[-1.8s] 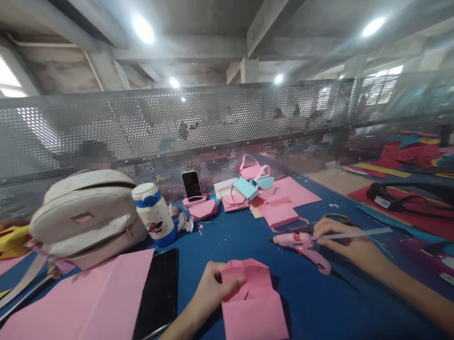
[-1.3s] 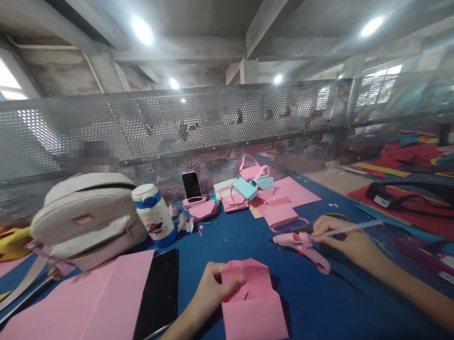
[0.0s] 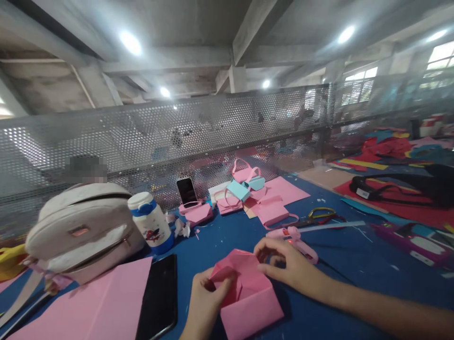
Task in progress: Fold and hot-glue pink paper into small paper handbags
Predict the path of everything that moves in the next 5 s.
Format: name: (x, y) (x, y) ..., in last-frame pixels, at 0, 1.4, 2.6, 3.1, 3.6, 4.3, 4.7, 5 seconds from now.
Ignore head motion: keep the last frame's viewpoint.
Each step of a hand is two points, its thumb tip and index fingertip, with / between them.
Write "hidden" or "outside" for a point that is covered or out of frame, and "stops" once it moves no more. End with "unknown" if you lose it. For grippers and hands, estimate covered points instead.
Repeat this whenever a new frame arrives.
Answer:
folded pink paper handbag: (245, 293) (248, 301) (253, 300) stops
left hand: (236, 275)/(234, 284) (241, 270)/(239, 280) (244, 274)/(243, 286) (246, 272)/(243, 284) (248, 273)/(246, 285) (250, 272)/(247, 286) (249, 272)/(246, 286) (253, 278)/(249, 290)
right hand: (257, 268)/(255, 262) (259, 289)/(268, 291) (261, 278)/(268, 285) (262, 276)/(265, 283) stops

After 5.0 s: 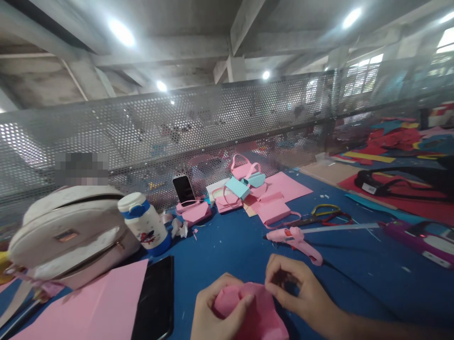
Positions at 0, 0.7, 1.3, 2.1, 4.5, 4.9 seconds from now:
folded pink paper handbag: (254, 312) (255, 311) (248, 310) (246, 310) hidden (250, 300)
left hand: (252, 289)/(248, 301) (250, 287)/(243, 304) (247, 284)/(231, 299) (249, 286)/(236, 296) unknown
right hand: (263, 284)/(269, 293) (262, 281)/(269, 291) (260, 282)/(265, 287) (261, 268)/(272, 284) (257, 275)/(259, 281) (256, 279)/(258, 286)

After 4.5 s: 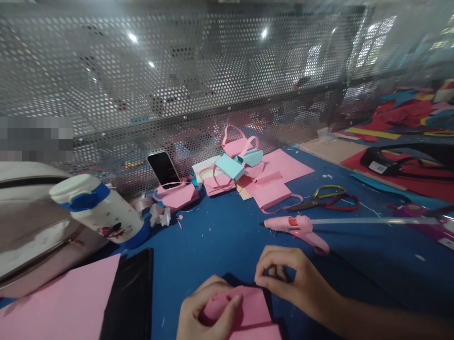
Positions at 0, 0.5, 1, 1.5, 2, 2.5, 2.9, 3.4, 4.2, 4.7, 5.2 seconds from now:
right hand: (253, 279)/(256, 286) (253, 285)/(256, 293) (260, 276)/(263, 290) (253, 283)/(254, 287) (251, 287)/(252, 294) (251, 289)/(252, 294) (255, 286)/(255, 294) (248, 288)/(250, 293) (249, 284)/(253, 293) (246, 288)/(253, 297) (246, 291)/(250, 296)

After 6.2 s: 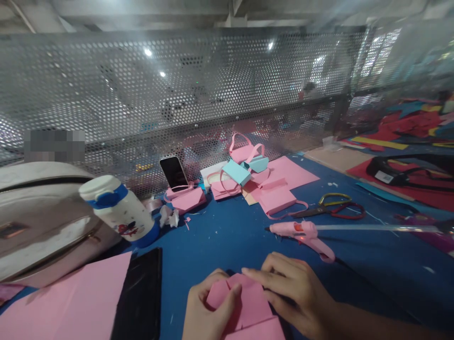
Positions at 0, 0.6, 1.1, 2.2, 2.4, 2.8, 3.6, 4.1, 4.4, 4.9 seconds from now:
folded pink paper handbag: (247, 308) (247, 308) (247, 308) (247, 309) (247, 308) (248, 309) outside outside outside outside
left hand: (240, 280)/(234, 304) (241, 280)/(234, 305) (242, 280)/(234, 306) (241, 281)/(235, 306) (241, 281)/(235, 305) (242, 282)/(235, 308) (236, 278)/(228, 258) (232, 283)/(233, 270) (235, 286)/(236, 273) (232, 292)/(240, 285)
right hand: (264, 288)/(241, 272) (264, 289)/(241, 274) (265, 288)/(242, 277) (264, 285)/(251, 281) (264, 284)/(254, 281) (265, 285)/(253, 283) (266, 275)/(269, 275) (267, 279)/(268, 288) (268, 274)/(266, 285) (267, 283)/(266, 291)

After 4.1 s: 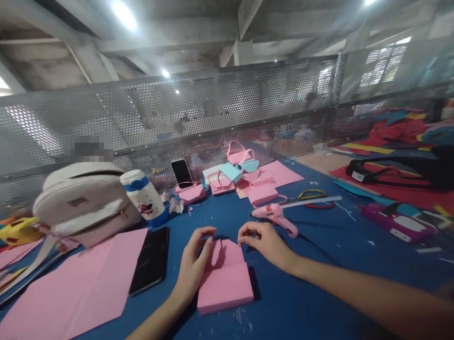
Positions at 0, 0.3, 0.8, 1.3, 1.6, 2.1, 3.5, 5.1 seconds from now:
folded pink paper handbag: (225, 278) (226, 279) (224, 285) (224, 281) (224, 281) (226, 284) (227, 283) (225, 293)
left hand: (213, 236)/(217, 233) (215, 238)/(219, 234) (213, 243)/(221, 244) (208, 241)/(216, 244) (208, 241)/(216, 244) (213, 248)/(221, 249) (212, 248)/(221, 249) (201, 258)/(199, 256)
right hand: (238, 237)/(238, 243) (240, 234)/(237, 241) (242, 245)/(240, 251) (244, 249)/(239, 251) (242, 252)/(244, 254) (245, 251)/(241, 251) (237, 237)/(252, 247) unknown

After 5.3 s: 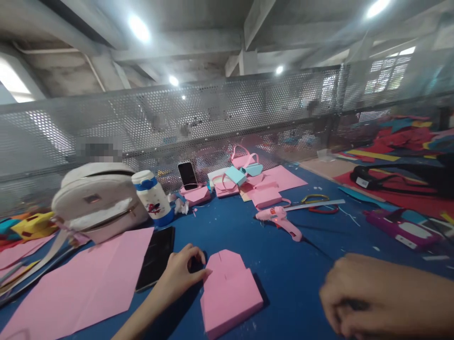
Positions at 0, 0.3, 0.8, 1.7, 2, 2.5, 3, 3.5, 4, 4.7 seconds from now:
folded pink paper handbag: (230, 292) (230, 291) (235, 270) (214, 227) (213, 227) (216, 233) (218, 233) stops
pink hot glue gun: (277, 217) (277, 217) (277, 217) (277, 217) (275, 210) (266, 256) (263, 247) stops
long translucent glue stick: (315, 205) (315, 205) (315, 205) (315, 205) (326, 201) (314, 233) (310, 228) (310, 229) (311, 229) (311, 225)
left hand: (208, 268)/(204, 266) (211, 269)/(208, 269) (217, 241)/(216, 240) (208, 233)/(214, 231) (206, 235)/(212, 235) (205, 243)/(215, 239) (206, 244)/(218, 240) (208, 245)/(218, 240) stops
right hand: (347, 319)/(348, 336) (268, 267)/(259, 272) (224, 237)/(224, 237) (288, 237)/(283, 223) (271, 220)/(267, 223) (263, 268)/(270, 272) (264, 259)/(264, 263) (262, 260)/(259, 260) (262, 259)/(264, 264) (261, 259)/(253, 254)

